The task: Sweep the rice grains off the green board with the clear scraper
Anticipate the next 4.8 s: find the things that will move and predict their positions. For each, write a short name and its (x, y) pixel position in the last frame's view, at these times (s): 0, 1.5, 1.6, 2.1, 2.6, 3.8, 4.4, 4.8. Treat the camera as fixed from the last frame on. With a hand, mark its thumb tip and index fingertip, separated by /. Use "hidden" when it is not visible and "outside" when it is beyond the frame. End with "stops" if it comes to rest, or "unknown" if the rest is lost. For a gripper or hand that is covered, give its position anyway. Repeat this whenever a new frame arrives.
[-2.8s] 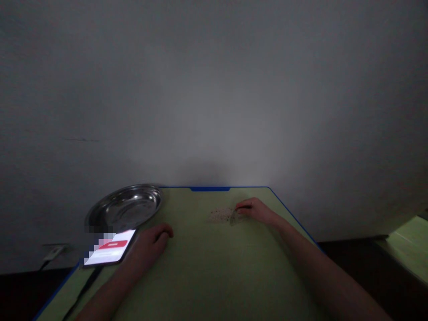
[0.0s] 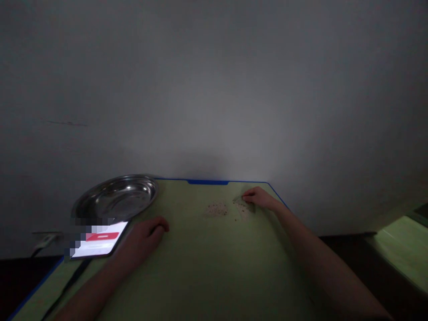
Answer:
clear semicircular plastic scraper: (243, 203) (235, 250) (226, 255) (242, 224) (248, 224) (238, 226) (230, 243) (225, 279)
rice grains: (227, 210) (221, 248) (218, 249) (221, 244) (221, 244) (220, 242) (209, 261) (209, 261)
right hand: (240, 198)/(239, 195) (243, 248)/(241, 253) (236, 252)/(233, 255) (248, 219)/(245, 223) (248, 217)/(245, 221) (241, 221)/(239, 224) (231, 236)/(230, 242) (226, 270)/(224, 276)

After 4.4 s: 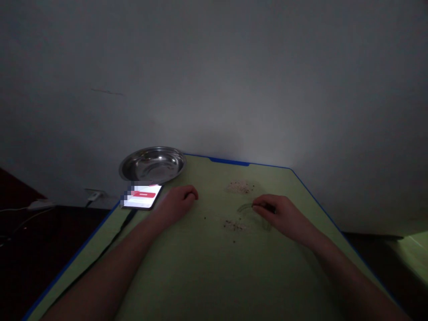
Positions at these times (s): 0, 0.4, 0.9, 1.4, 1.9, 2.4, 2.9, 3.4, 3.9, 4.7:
clear semicircular plastic scraper: (252, 213) (247, 241) (259, 214) (241, 217) (260, 241) (256, 251) (257, 275) (251, 313) (246, 313) (227, 240)
rice grains: (234, 226) (234, 226) (234, 226) (232, 225) (230, 232) (230, 232) (230, 232) (230, 232) (230, 232) (225, 227)
right hand: (254, 208)/(252, 213) (248, 234)/(245, 239) (263, 209)/(259, 212) (245, 211)/(241, 214) (258, 233)/(259, 240) (256, 244)/(255, 250) (256, 263)/(254, 272) (259, 306)/(253, 311) (248, 301)/(245, 307) (233, 230)/(231, 233)

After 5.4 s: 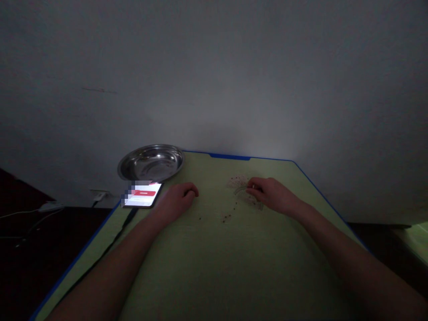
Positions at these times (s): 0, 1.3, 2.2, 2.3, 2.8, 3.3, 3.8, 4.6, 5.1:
clear semicircular plastic scraper: (248, 195) (255, 308) (245, 296) (244, 273) (247, 239) (238, 285) (230, 235) (194, 231) (215, 295)
rice grains: (242, 196) (241, 185) stops
left hand: (191, 194)/(197, 198) (193, 195)/(199, 199) (193, 196)/(200, 199) (193, 195)/(200, 199) (194, 196)/(200, 200) (194, 196)/(200, 200) (193, 194)/(200, 198) (184, 185)/(193, 186) (188, 187)/(196, 188)
right hand: (249, 190)/(251, 194) (261, 299)/(259, 306) (248, 288)/(248, 297) (248, 268)/(248, 276) (249, 229)/(250, 236) (234, 270)/(238, 275) (229, 230)/(233, 235) (189, 222)/(189, 223) (210, 282)/(214, 284)

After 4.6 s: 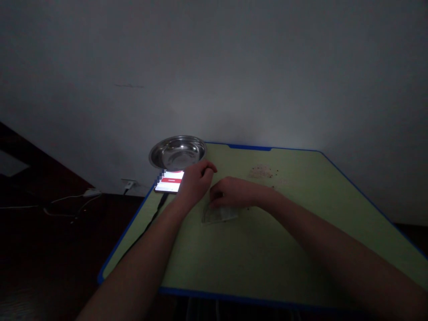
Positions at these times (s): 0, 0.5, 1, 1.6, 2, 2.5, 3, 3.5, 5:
clear semicircular plastic scraper: (218, 214) (243, 270) (266, 257) (266, 212) (264, 213) (267, 229) (270, 224) (264, 227) (271, 282)
left hand: (208, 171)/(215, 173) (211, 173)/(218, 175) (212, 175)/(217, 178) (212, 178)/(218, 181) (214, 179)/(219, 183) stops
right hand: (213, 206)/(213, 207) (238, 259)/(241, 261) (267, 247)/(271, 256) (266, 203)/(267, 208) (263, 202)/(262, 206) (265, 219)/(267, 227) (267, 213)/(267, 220) (262, 218)/(262, 225) (266, 270)/(268, 275)

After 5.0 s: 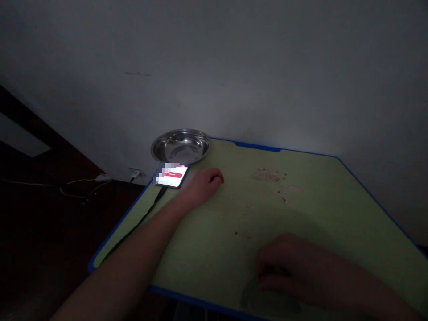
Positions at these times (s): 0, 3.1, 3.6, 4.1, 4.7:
clear semicircular plastic scraper: (267, 298) (300, 192) (293, 194) (296, 205) (306, 218)
right hand: (263, 283)/(264, 289) (301, 181)/(300, 188) (296, 183)/(293, 189) (294, 192)/(294, 199) (299, 202)/(301, 210)

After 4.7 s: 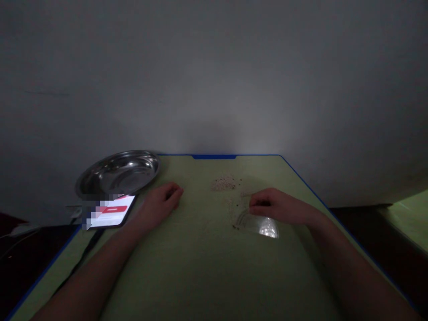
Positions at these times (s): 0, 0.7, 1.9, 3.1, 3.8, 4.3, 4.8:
clear semicircular plastic scraper: (258, 224) (259, 227) outside (237, 260) outside (255, 261) (248, 232)
left hand: (182, 191)/(176, 202) (183, 193)/(180, 202) (185, 194)/(184, 201) stops
right hand: (250, 209)/(254, 216) (249, 214)/(255, 221) outside (230, 247)/(235, 250) outside (246, 249)/(252, 252) (242, 222)/(249, 226)

